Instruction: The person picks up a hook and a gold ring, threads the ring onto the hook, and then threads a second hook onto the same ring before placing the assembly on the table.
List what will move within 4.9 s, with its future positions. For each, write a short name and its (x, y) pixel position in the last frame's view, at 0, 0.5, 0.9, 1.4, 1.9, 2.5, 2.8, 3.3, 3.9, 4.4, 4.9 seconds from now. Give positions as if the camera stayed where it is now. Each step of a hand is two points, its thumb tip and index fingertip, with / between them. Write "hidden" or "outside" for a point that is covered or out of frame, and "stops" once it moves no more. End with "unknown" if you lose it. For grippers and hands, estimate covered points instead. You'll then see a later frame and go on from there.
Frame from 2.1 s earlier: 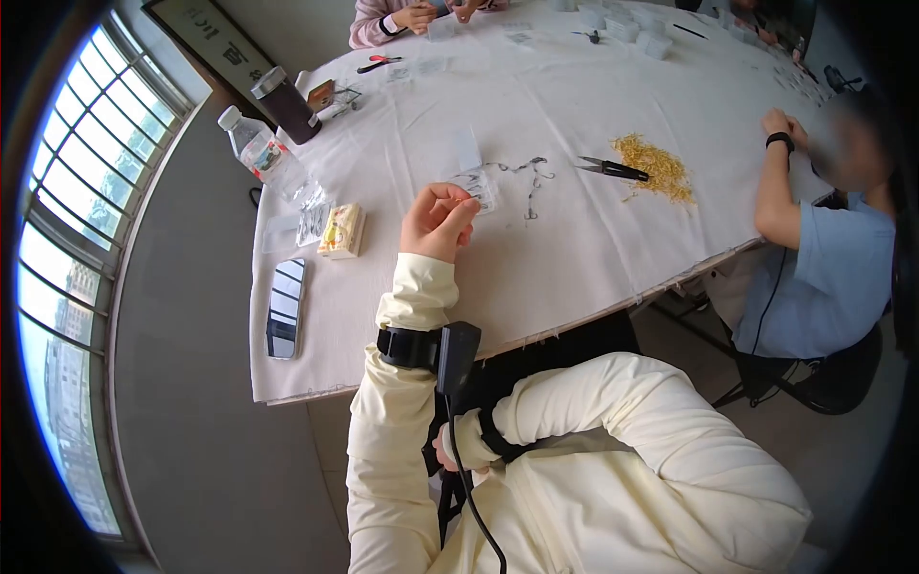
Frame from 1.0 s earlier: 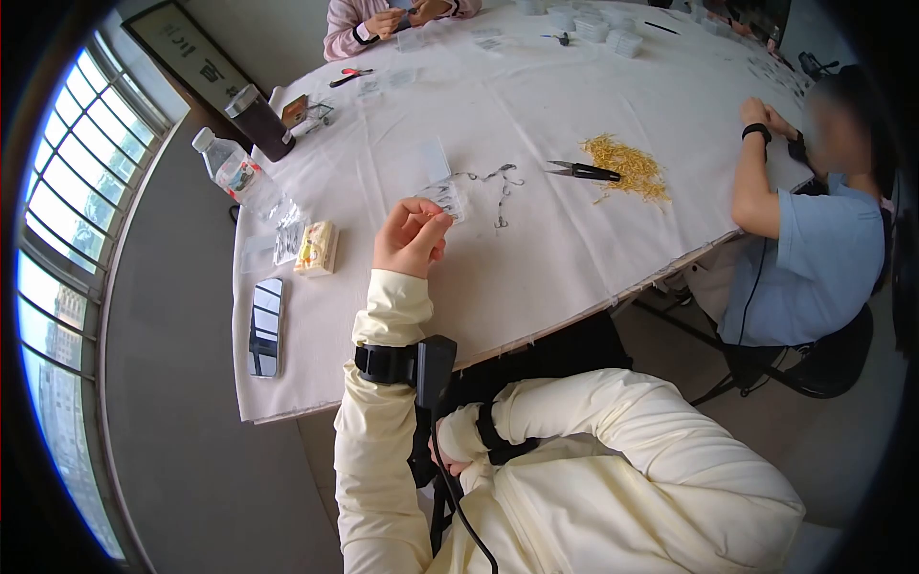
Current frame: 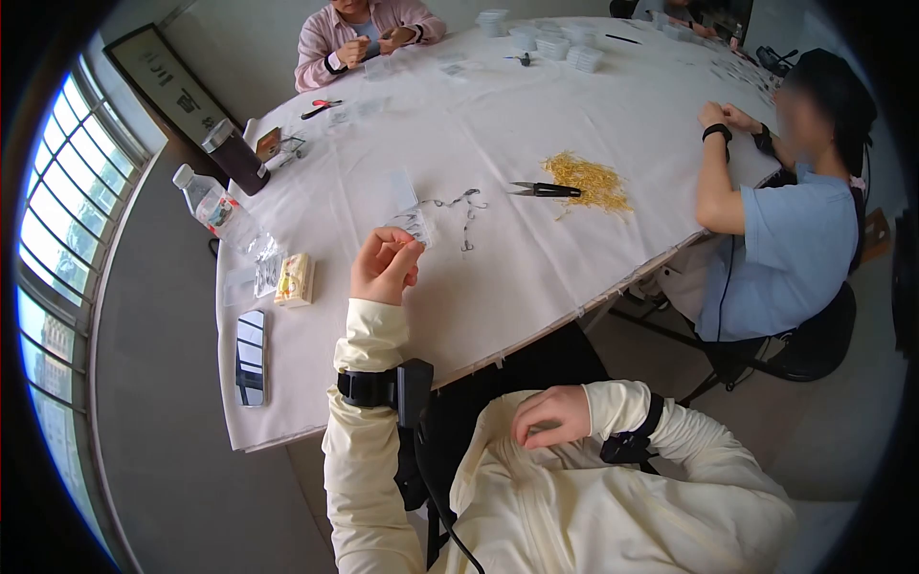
small dark fishing hook: (467, 237) (467, 237) (467, 237) (467, 237) (463, 236) (467, 226) (468, 235) (465, 246) (455, 247) (452, 250) (455, 260)
left hand: (417, 245)/(410, 240) (425, 245)/(416, 243) (428, 247)/(419, 243) (424, 248)/(413, 245) (427, 246)/(419, 246) (429, 244)/(434, 248) (427, 248)/(433, 245) (423, 239)/(425, 232) (422, 242)/(424, 235) (416, 240)/(416, 235) (416, 243)/(417, 234)
right hand: (531, 446)/(525, 442) (576, 213)/(568, 204) (544, 213)/(544, 211) (496, 206)/(491, 202) (470, 204)/(471, 200) (469, 207)/(479, 208) (463, 210)/(468, 215) (448, 223)/(453, 227) (443, 231)/(437, 227) (443, 232)/(441, 216) (442, 239)/(442, 224)

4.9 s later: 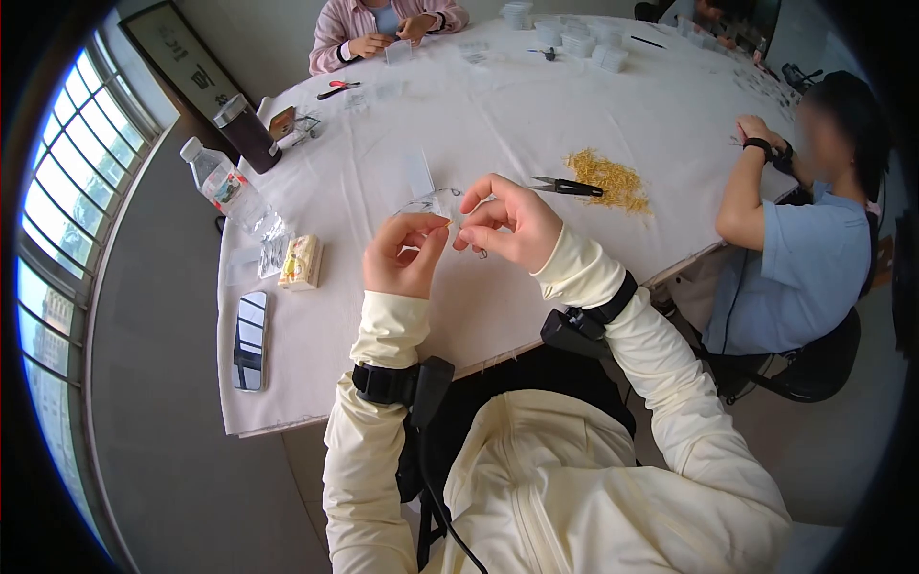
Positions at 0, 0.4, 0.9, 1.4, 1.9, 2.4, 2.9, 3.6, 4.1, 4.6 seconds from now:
small dark fishing hook: (482, 254) (483, 261) (486, 259) (486, 259) (477, 247) (480, 249) (480, 249) (473, 212) (468, 228) (492, 224)
left hand: (439, 232)/(440, 223) (440, 232)/(441, 224) (442, 233)/(445, 226) (443, 233)/(444, 227) (447, 239)/(437, 231) (328, 315)/(324, 307) (421, 419)/(416, 414) (412, 306)/(421, 315) (386, 359)/(393, 370) (341, 438)/(343, 448)
right hand: (469, 231)/(469, 214) (469, 231)/(466, 213) (469, 231)/(468, 211) (469, 230)/(467, 212) (464, 234)/(455, 226) (467, 233)/(463, 232) (471, 238)/(464, 237) (482, 205)/(478, 203) (480, 223)/(474, 221) (499, 214)/(493, 217)

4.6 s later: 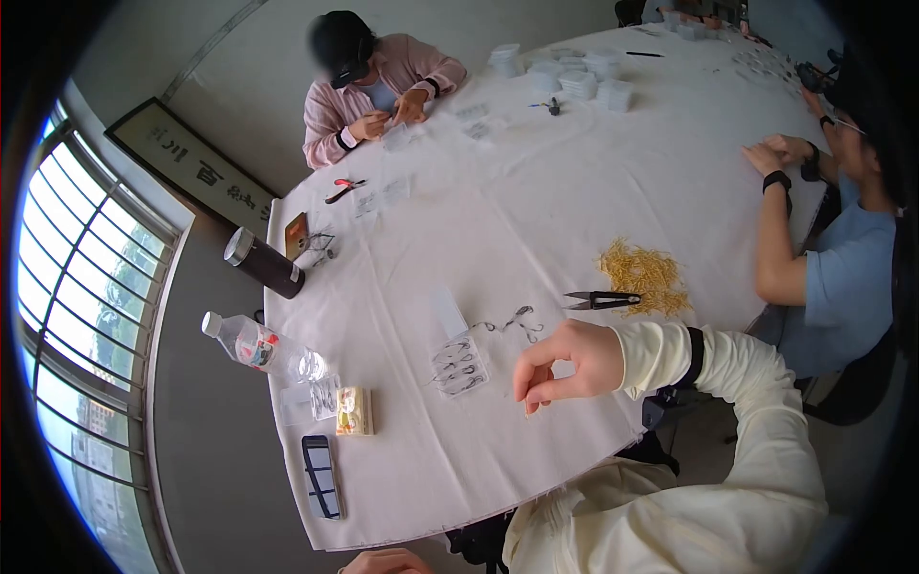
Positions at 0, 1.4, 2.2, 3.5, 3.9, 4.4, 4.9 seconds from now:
small dark fishing hook: (528, 415) hidden hidden (484, 382) (490, 390) (486, 388) (494, 391)
left hand: (422, 572)/(425, 572) (476, 383)/(473, 372) (469, 375)/(472, 368) (473, 385)/(478, 374) (479, 385)/(483, 381) stops
right hand: (534, 397)/(529, 399) (488, 372)/(481, 362) (494, 386)/(475, 354) (491, 369)/(489, 368) (491, 379)/(490, 376) stops

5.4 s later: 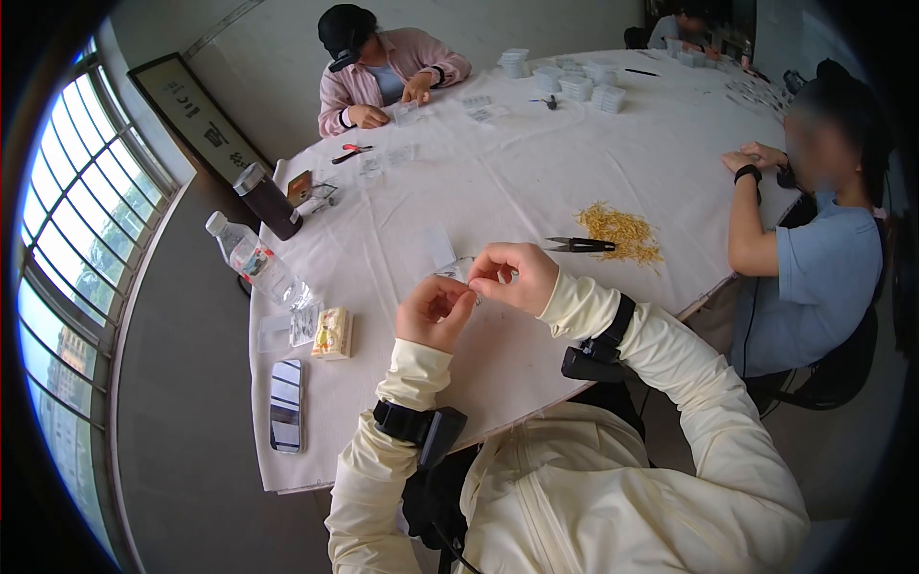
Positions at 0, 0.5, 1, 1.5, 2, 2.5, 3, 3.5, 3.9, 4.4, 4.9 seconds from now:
left hand: (467, 295)/(465, 293) (466, 296)/(463, 294) (464, 289)/(464, 291) (469, 296)/(467, 296) (466, 295)/(464, 297) (458, 290)/(458, 291) (463, 288)/(464, 284) (460, 288)/(463, 286) (463, 288)/(465, 285) (446, 283)/(452, 282) (446, 282)/(451, 280)
right hand: (476, 285)/(476, 281) (474, 285)/(475, 282) (473, 282)/(474, 279) (475, 281)/(475, 278) (477, 288)/(474, 284) (478, 286)/(479, 283) (472, 287)/(470, 289) (473, 291)/(475, 292) (472, 277)/(481, 275) (474, 300)/(465, 300) (470, 298)/(464, 296)

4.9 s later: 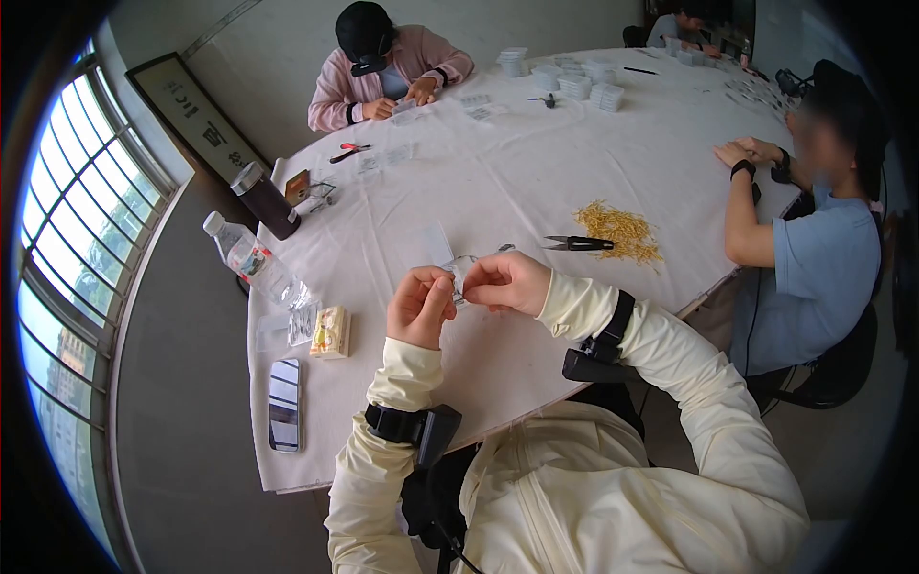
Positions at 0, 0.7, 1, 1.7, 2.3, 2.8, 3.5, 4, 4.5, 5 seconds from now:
small dark fishing hook: (461, 298) (463, 284) stops
right hand: (468, 297)/(462, 295) (476, 281)/(478, 278) (477, 281)/(477, 276) (478, 289)/(474, 279) (471, 277)/(467, 271) (473, 270)/(472, 265) (479, 276)/(475, 268) (477, 279)/(477, 273) (474, 280)/(470, 268) (474, 273)/(468, 271)

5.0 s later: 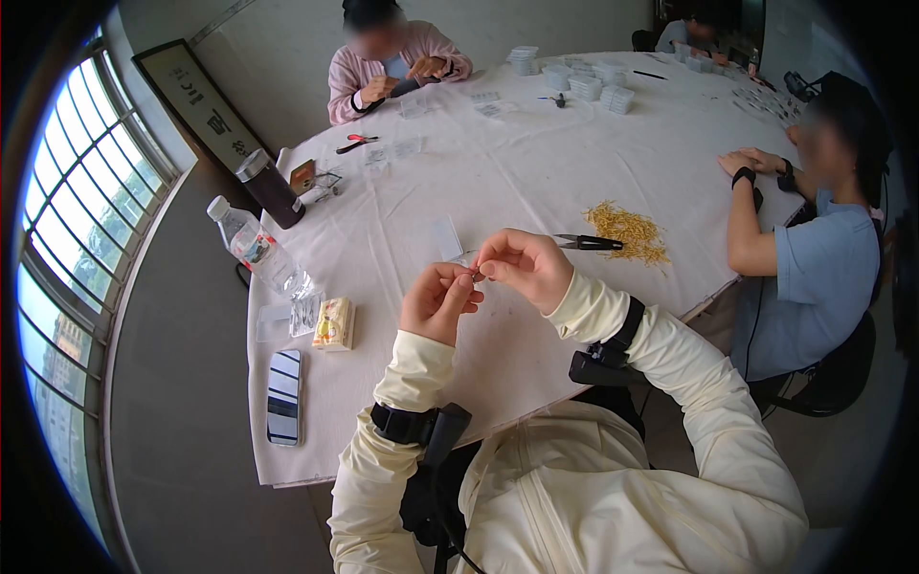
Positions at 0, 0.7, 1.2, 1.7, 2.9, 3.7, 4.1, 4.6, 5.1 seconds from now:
small dark fishing hook: (477, 277) (476, 279) (476, 279) (488, 302) (473, 272) (474, 280) stops

